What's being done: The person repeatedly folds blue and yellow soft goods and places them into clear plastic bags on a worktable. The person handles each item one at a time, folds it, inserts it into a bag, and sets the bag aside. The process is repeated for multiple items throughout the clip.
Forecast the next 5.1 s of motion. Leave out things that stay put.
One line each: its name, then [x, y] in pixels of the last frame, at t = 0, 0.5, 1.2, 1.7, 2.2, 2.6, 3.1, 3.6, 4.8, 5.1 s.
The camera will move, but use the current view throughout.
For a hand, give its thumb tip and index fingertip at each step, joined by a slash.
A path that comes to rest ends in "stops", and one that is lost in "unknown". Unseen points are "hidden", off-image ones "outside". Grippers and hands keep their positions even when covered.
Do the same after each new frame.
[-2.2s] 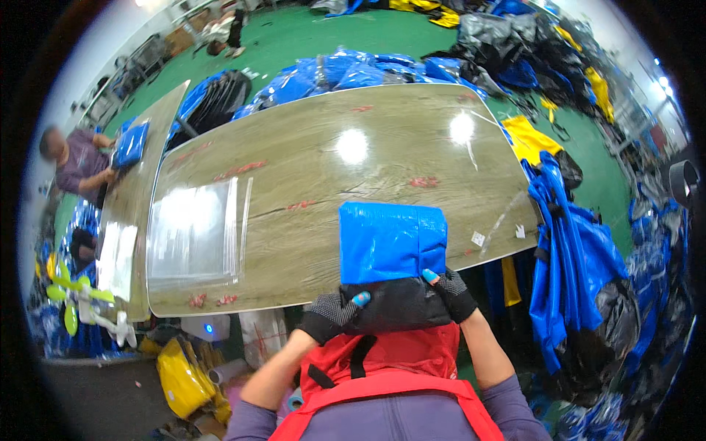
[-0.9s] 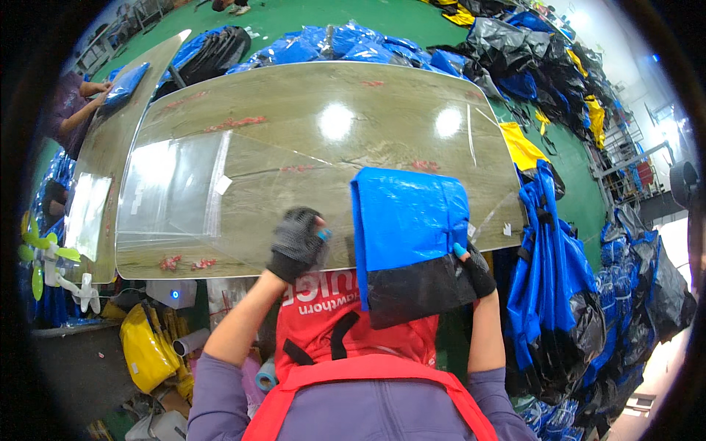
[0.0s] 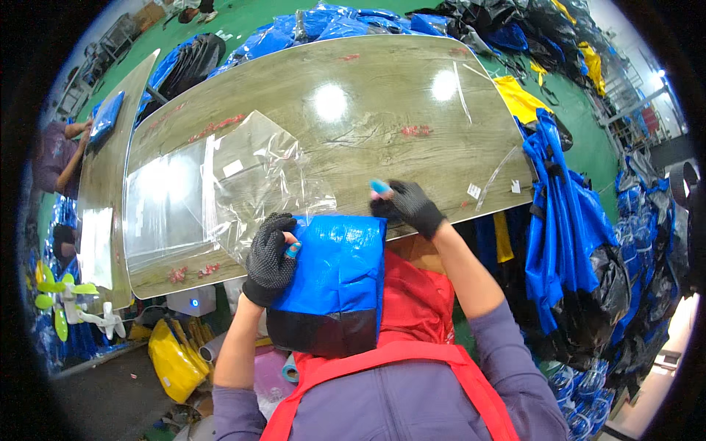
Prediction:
folded blue and black bag: [329, 282] [342, 279] [339, 279] [347, 279] [349, 280] [352, 279] [355, 280] [369, 282] [378, 282] [376, 285]
clear plastic bag: [270, 182] [324, 161] [339, 161] [348, 161] [342, 168] [352, 165] [368, 194] [376, 172] [381, 195] [392, 214]
left hand: [297, 245]/[293, 241] [306, 252]/[296, 223] [285, 228]/[290, 223] [305, 226]/[308, 220] [297, 228]/[302, 226] [312, 221]/[306, 211] [323, 269]/[315, 248] [290, 239]/[297, 238] [324, 285]/[321, 274] [312, 288]/[326, 280]
right hand: [373, 194]/[369, 198] [401, 222]/[391, 222] [401, 234]/[401, 243] [417, 237]/[407, 231] [394, 249]/[413, 257] [409, 239]/[408, 244] [392, 289]/[384, 261] [413, 262]/[410, 261] [413, 287]/[415, 270] [409, 306]/[407, 298]

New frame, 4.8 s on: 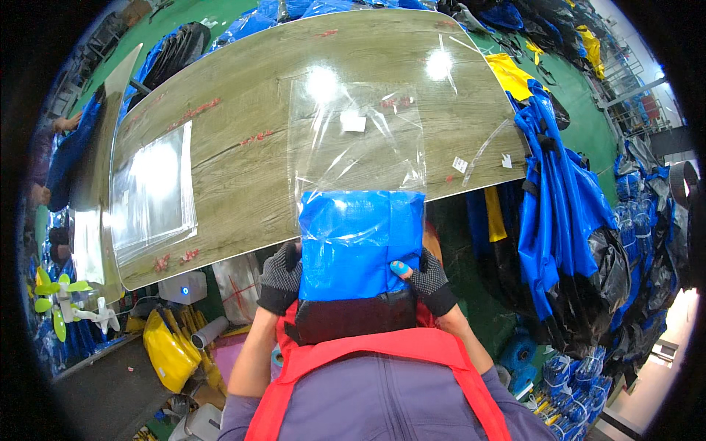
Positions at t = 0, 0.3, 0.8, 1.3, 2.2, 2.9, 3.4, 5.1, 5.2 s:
folded blue and black bag: [359, 262] [357, 266] [348, 265] [364, 267] [339, 275] [360, 272] [354, 262] [365, 256] [359, 257]
clear plastic bag: [357, 171] [370, 190] [351, 186] [371, 189] [345, 200] [357, 218] [354, 228] [364, 259] [358, 260]
left hand: [304, 267]/[302, 255] [289, 270]/[306, 262] [333, 323]/[316, 287] [328, 275]/[317, 242] [286, 271]/[295, 259] [279, 252]/[294, 247] [327, 327]/[312, 276] [300, 235]/[279, 168] [286, 221]/[269, 160]
right hand: [394, 268]/[398, 249] [392, 288]/[391, 279] [384, 319]/[383, 279] [412, 265]/[404, 240] [384, 284]/[379, 249] [415, 254]/[406, 237] [391, 312]/[399, 262] [423, 172]/[407, 169] [418, 176]/[403, 171]

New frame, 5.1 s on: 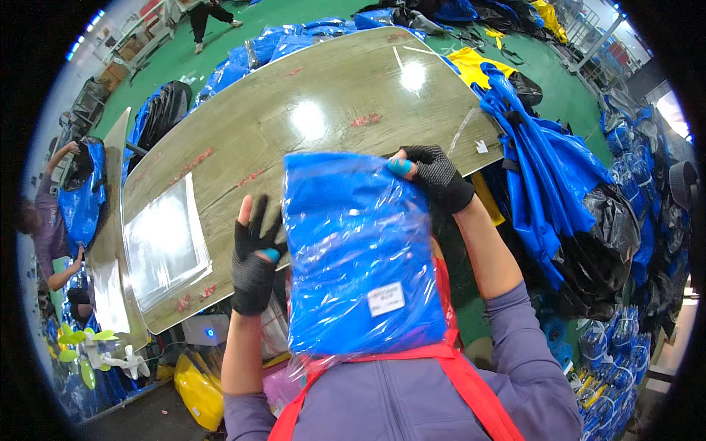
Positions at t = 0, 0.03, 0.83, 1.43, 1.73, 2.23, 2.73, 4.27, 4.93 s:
folded blue and black bag: [360, 259] [353, 261] [335, 278] [342, 239] [362, 245] [350, 271] [334, 247] [341, 249] [352, 277]
clear plastic bag: [360, 262] [353, 263] [335, 276] [342, 229] [360, 236] [346, 252] [330, 235] [336, 237] [350, 269]
left hand: [296, 248]/[271, 197] [281, 237]/[262, 193] [271, 211]/[271, 214] [302, 133]/[311, 134] [310, 191]/[305, 164] [281, 210]/[287, 213] [239, 206]/[259, 208] [237, 188]/[254, 182] [297, 238]/[279, 216]
right hand: [393, 173]/[381, 175] [388, 177]/[376, 178] [358, 188]/[362, 197] [321, 132]/[316, 132] [340, 139]/[313, 139] [372, 185]/[371, 187] [391, 139]/[372, 143] [380, 134]/[364, 134] [362, 236]/[349, 202]

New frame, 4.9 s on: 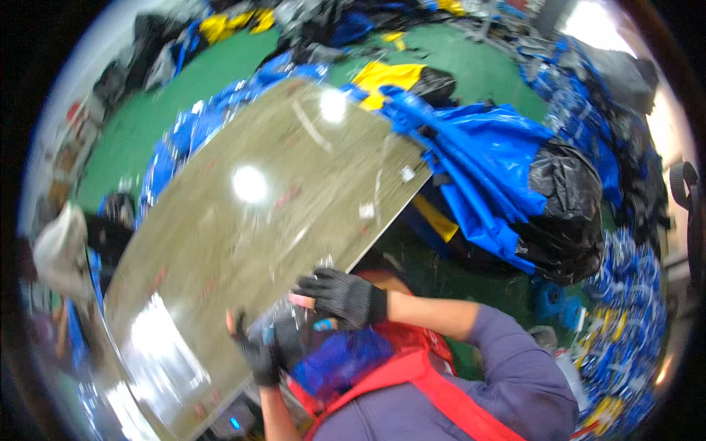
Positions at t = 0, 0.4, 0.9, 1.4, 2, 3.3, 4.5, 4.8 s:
folded blue and black bag: [329, 347] [208, 181] hidden hidden hidden hidden hidden hidden
clear plastic bag: [324, 341] [198, 180] hidden hidden hidden hidden hidden hidden
blue and black tarp bag: [513, 171] [526, 159] [301, 242] [277, 269] [272, 266] [285, 247] [281, 279] [281, 261]
left hand: [268, 328]/[246, 311] [185, 251]/[180, 239] [157, 267]/[165, 258] [157, 291]/[153, 294] [160, 248]/[157, 248] [351, 261]/[340, 220] [380, 340]/[376, 309] [175, 257]/[161, 252]
right hand: [321, 312]/[297, 287] [471, 109]/[469, 110] [368, 375]/[342, 371] [387, 154]/[391, 149] [364, 173]/[377, 140] [406, 169]/[419, 160] [304, 195]/[302, 174] [323, 189]/[311, 164]

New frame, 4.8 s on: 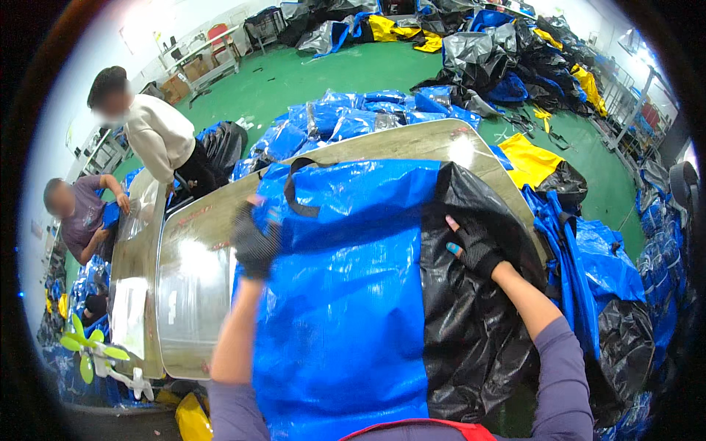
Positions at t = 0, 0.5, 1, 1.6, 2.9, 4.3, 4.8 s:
blue and black tarp bag: [381, 292] [378, 272] [387, 301] [392, 332] [421, 317] [387, 301] [406, 302]
left hand: [280, 231]/[267, 218] [246, 180]/[235, 176] [372, 281]/[375, 251] [280, 263]/[269, 240] [461, 326]/[486, 294] [287, 325]/[280, 293] [417, 303]/[436, 275]
right hand: [449, 247]/[450, 218] [448, 247]/[450, 218] [423, 219]/[416, 206] [450, 302]/[449, 274] [487, 400]/[485, 376] [470, 297]/[479, 260] [470, 314]/[480, 273]

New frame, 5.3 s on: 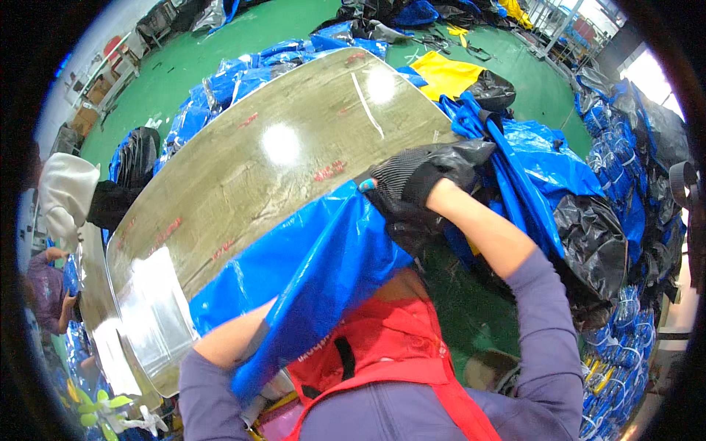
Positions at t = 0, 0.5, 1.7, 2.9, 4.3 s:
blue and black tarp bag: [342, 248] [321, 259] [325, 251] [283, 262] [279, 286]
left hand: [348, 320]/[366, 297] [198, 345]/[198, 334] [245, 298]/[218, 272] [376, 215]/[389, 199] [200, 353]/[206, 323]
right hand: [370, 193]/[380, 185] [364, 174]/[381, 171] [371, 167]/[375, 159] [359, 230]/[352, 194] [290, 295]/[276, 274]

